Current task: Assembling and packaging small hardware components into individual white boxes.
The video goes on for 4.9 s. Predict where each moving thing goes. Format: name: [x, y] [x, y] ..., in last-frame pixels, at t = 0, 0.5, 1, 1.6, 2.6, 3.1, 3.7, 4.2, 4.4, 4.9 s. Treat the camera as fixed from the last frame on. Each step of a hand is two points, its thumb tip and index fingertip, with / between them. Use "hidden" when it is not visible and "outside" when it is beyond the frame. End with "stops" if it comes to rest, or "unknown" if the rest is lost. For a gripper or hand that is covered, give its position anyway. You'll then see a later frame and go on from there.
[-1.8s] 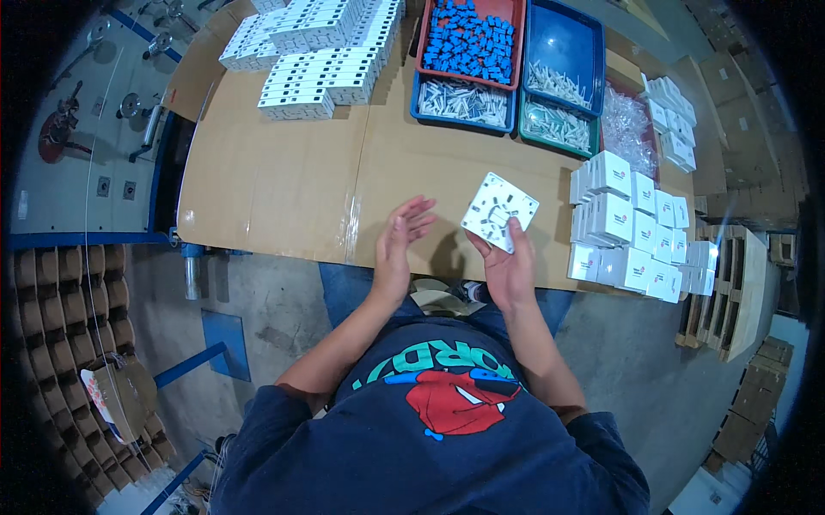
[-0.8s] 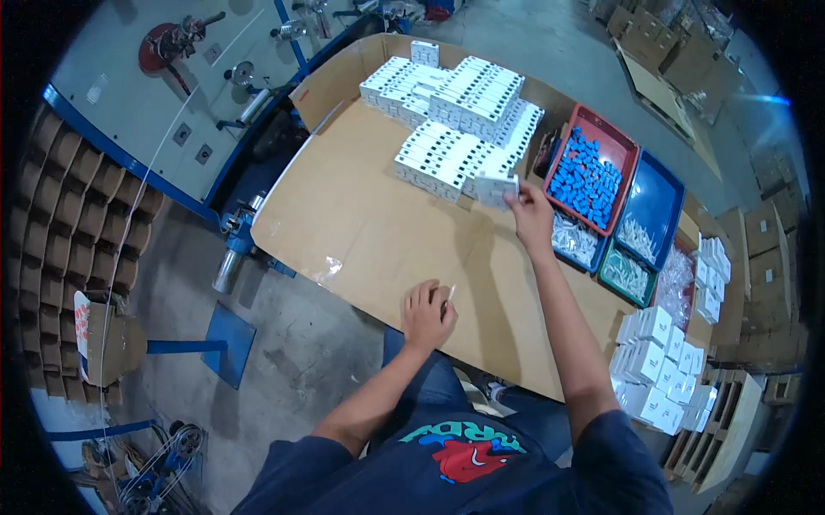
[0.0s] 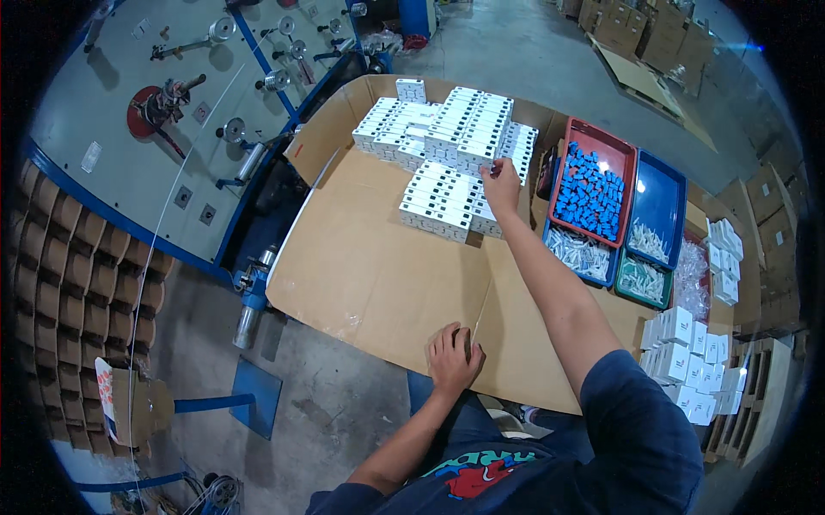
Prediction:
white square plastic box base: [641, 399] [641, 399] [641, 399] [641, 399] [641, 399] [641, 399] [641, 399] [643, 401] [625, 400] [612, 402]
white square cover with logo: [644, 396] [644, 396] [644, 396] [644, 396] [644, 396] [644, 396] [644, 396] [646, 399] [628, 399] [615, 401]
right hand: [482, 168]/[495, 164] [475, 168]/[493, 169] [508, 230]/[516, 231] [547, 376]/[549, 373] [569, 389]/[568, 387] [569, 386]/[567, 384] [574, 394]/[572, 392] [621, 403]/[639, 394] [604, 403]/[624, 393] [597, 405]/[622, 390]

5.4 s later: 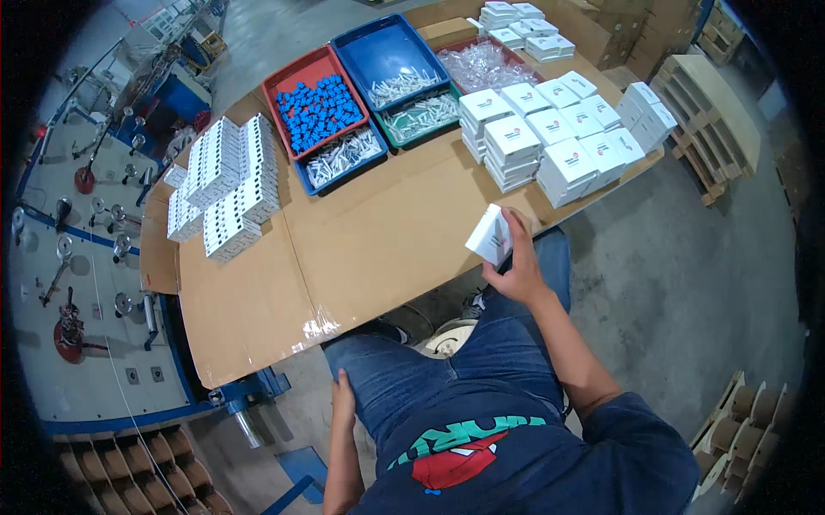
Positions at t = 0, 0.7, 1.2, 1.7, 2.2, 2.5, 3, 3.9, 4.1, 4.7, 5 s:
white square plastic box base: [487, 237] [388, 295] [382, 281] [379, 288] [399, 305] [382, 299] [386, 293] [389, 292] [389, 291] [374, 299] [364, 291]
white square cover with logo: [496, 237] [396, 289] [390, 277] [389, 285] [405, 301] [392, 299] [399, 297] [403, 296] [401, 295] [381, 294] [370, 286]
left hand: [344, 368]/[343, 372] [367, 248]/[413, 246] [336, 269]/[371, 253] [366, 270]/[404, 254] [405, 287]/[396, 260] [382, 276]/[394, 263] [375, 276]/[397, 261] [379, 271]/[397, 258] [377, 270]/[397, 258] [356, 301]/[360, 260] [352, 284]/[347, 252]
right hand: [489, 261]/[505, 205] [421, 315]/[388, 266] [386, 322]/[374, 248] [395, 327]/[376, 254] [419, 352]/[396, 256] [405, 342]/[381, 259] [401, 338]/[377, 263] [414, 324]/[382, 265] [414, 324]/[382, 266] [401, 303]/[374, 245] [384, 320]/[362, 262]

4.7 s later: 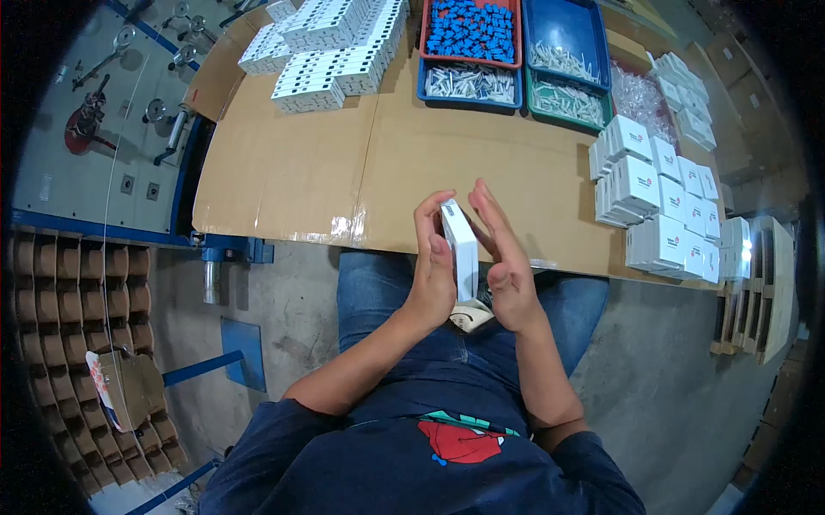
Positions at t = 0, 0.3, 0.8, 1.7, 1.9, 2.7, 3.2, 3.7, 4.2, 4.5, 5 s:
white square plastic box base: [458, 248] [456, 234] [462, 234] [472, 238] [472, 239] [466, 235] [454, 239] [451, 247] [456, 255] [457, 254] [476, 255]
left hand: [436, 238]/[451, 195] [438, 217]/[442, 179] [462, 216]/[477, 208] [469, 223]/[486, 211] [469, 224]/[486, 210] [462, 222]/[483, 214] [421, 199]/[472, 212] [439, 209]/[485, 215] [442, 219]/[486, 224] [441, 218]/[480, 217] [495, 319]/[456, 205]
right hand: [491, 273]/[481, 191] [457, 277]/[457, 200] [449, 271]/[463, 199] [471, 274]/[469, 211] [473, 274]/[469, 213] [474, 268]/[466, 213] [457, 276]/[473, 202] [442, 291]/[466, 204] [459, 303]/[457, 215] [467, 297]/[461, 211] [470, 257]/[469, 203]

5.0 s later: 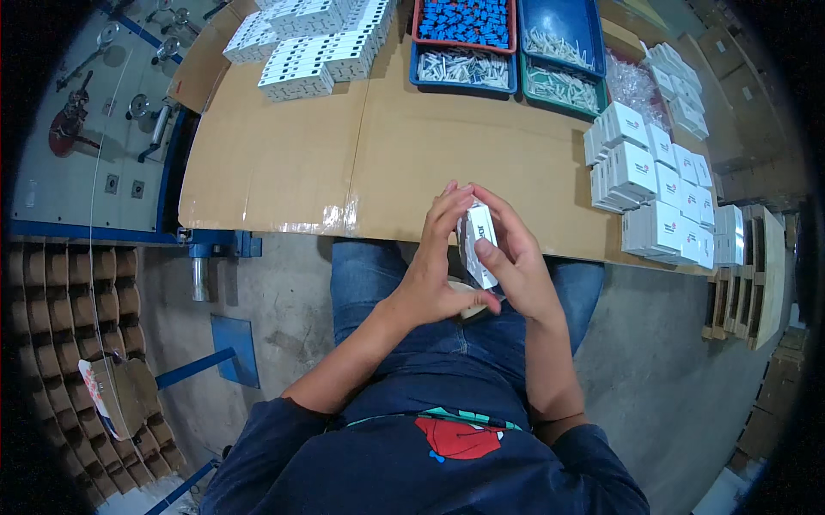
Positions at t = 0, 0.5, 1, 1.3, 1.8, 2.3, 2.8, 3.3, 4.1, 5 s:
white square plastic box base: [481, 243] [455, 256] [452, 256] [446, 263] [447, 263] [435, 244] [452, 249] [448, 230] [449, 260] [433, 245]
white square cover with logo: [467, 245] [440, 260] [442, 256] [436, 262] [437, 262] [456, 244] [473, 251] [466, 231] [441, 259] [456, 245]
left hand: [499, 308]/[460, 192] [472, 338]/[443, 201] [454, 318]/[446, 206] [451, 325]/[444, 215] [450, 324]/[443, 212] [409, 174]/[481, 196] [435, 199]/[488, 214] [459, 268]/[428, 179] [449, 296]/[444, 214] [412, 183]/[468, 203]
right hand: [475, 246]/[472, 190] [452, 247]/[446, 203] [461, 244]/[452, 200] [459, 251]/[449, 206] [462, 248]/[450, 205] [436, 294]/[450, 203] [446, 295]/[462, 208] [490, 229]/[483, 189] [464, 242]/[443, 217] [441, 284]/[447, 206]

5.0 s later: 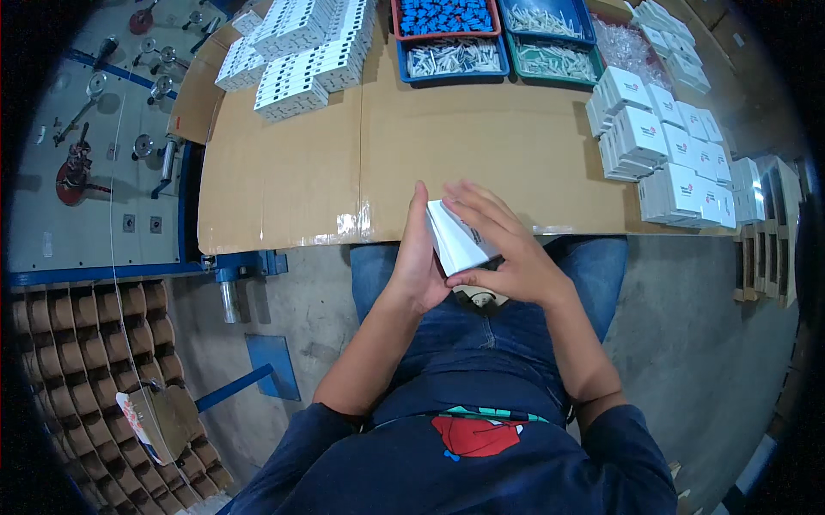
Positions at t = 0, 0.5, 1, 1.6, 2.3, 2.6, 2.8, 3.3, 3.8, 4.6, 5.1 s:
white square plastic box base: [446, 241] [459, 245] [457, 236] [471, 230] [450, 211] [447, 188] [448, 186] [455, 179] [447, 177] stops
white square cover with logo: [465, 238] [474, 242] [476, 229] [487, 211] [527, 210] [514, 186] [513, 186] [517, 179] stops
left hand: [413, 182]/[474, 193] [428, 197]/[483, 202] [433, 196]/[479, 199] [445, 203]/[485, 201] [462, 233]/[431, 183] [460, 216]/[418, 165] [460, 212]/[417, 163] [467, 204]/[431, 157] [405, 168]/[387, 153] [411, 171]/[392, 156] [407, 175]/[389, 159]
right hand: [456, 278]/[451, 199] [456, 281]/[456, 207] [460, 266]/[460, 195] [495, 226]/[477, 184] [533, 206]/[517, 179] [522, 180]/[522, 149] [519, 207]/[525, 175] [528, 208]/[524, 177] [542, 171]/[542, 155] [641, 58]/[636, 54] [630, 60]/[625, 56]

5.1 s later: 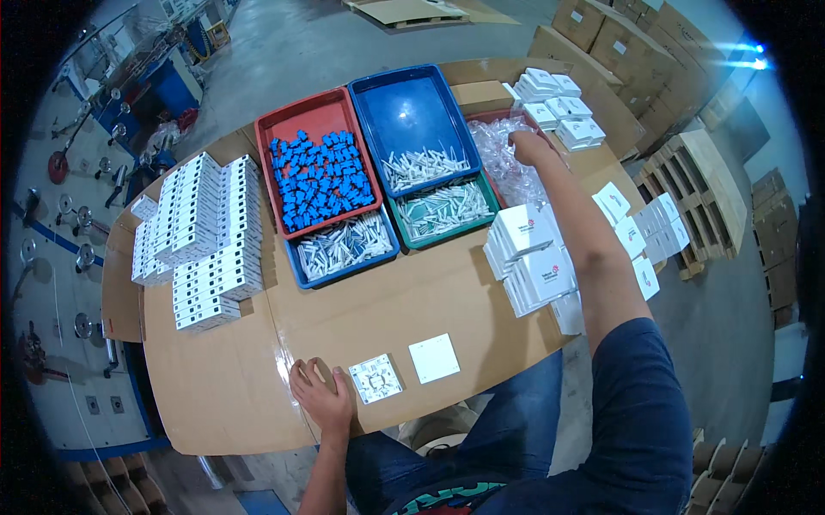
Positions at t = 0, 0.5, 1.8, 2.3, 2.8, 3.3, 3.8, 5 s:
small clear plastic bag: hidden [507, 145] [422, 359] [425, 367] [422, 365] [413, 365] [414, 371] [408, 393]
left hand: [334, 373]/[313, 362] [336, 374]/[313, 362] [399, 363]/[385, 353] [429, 381]/[418, 376] [422, 377]/[417, 370] [410, 375]/[406, 372] [419, 388]/[409, 388] [419, 399]/[411, 376]
right hand: [518, 151]/[512, 148] [514, 156]/[509, 144] [444, 359]/[445, 360] [435, 365]/[426, 364] [431, 368]/[427, 363] [433, 370]/[427, 367] [431, 374]/[423, 364] [425, 409]/[408, 394]

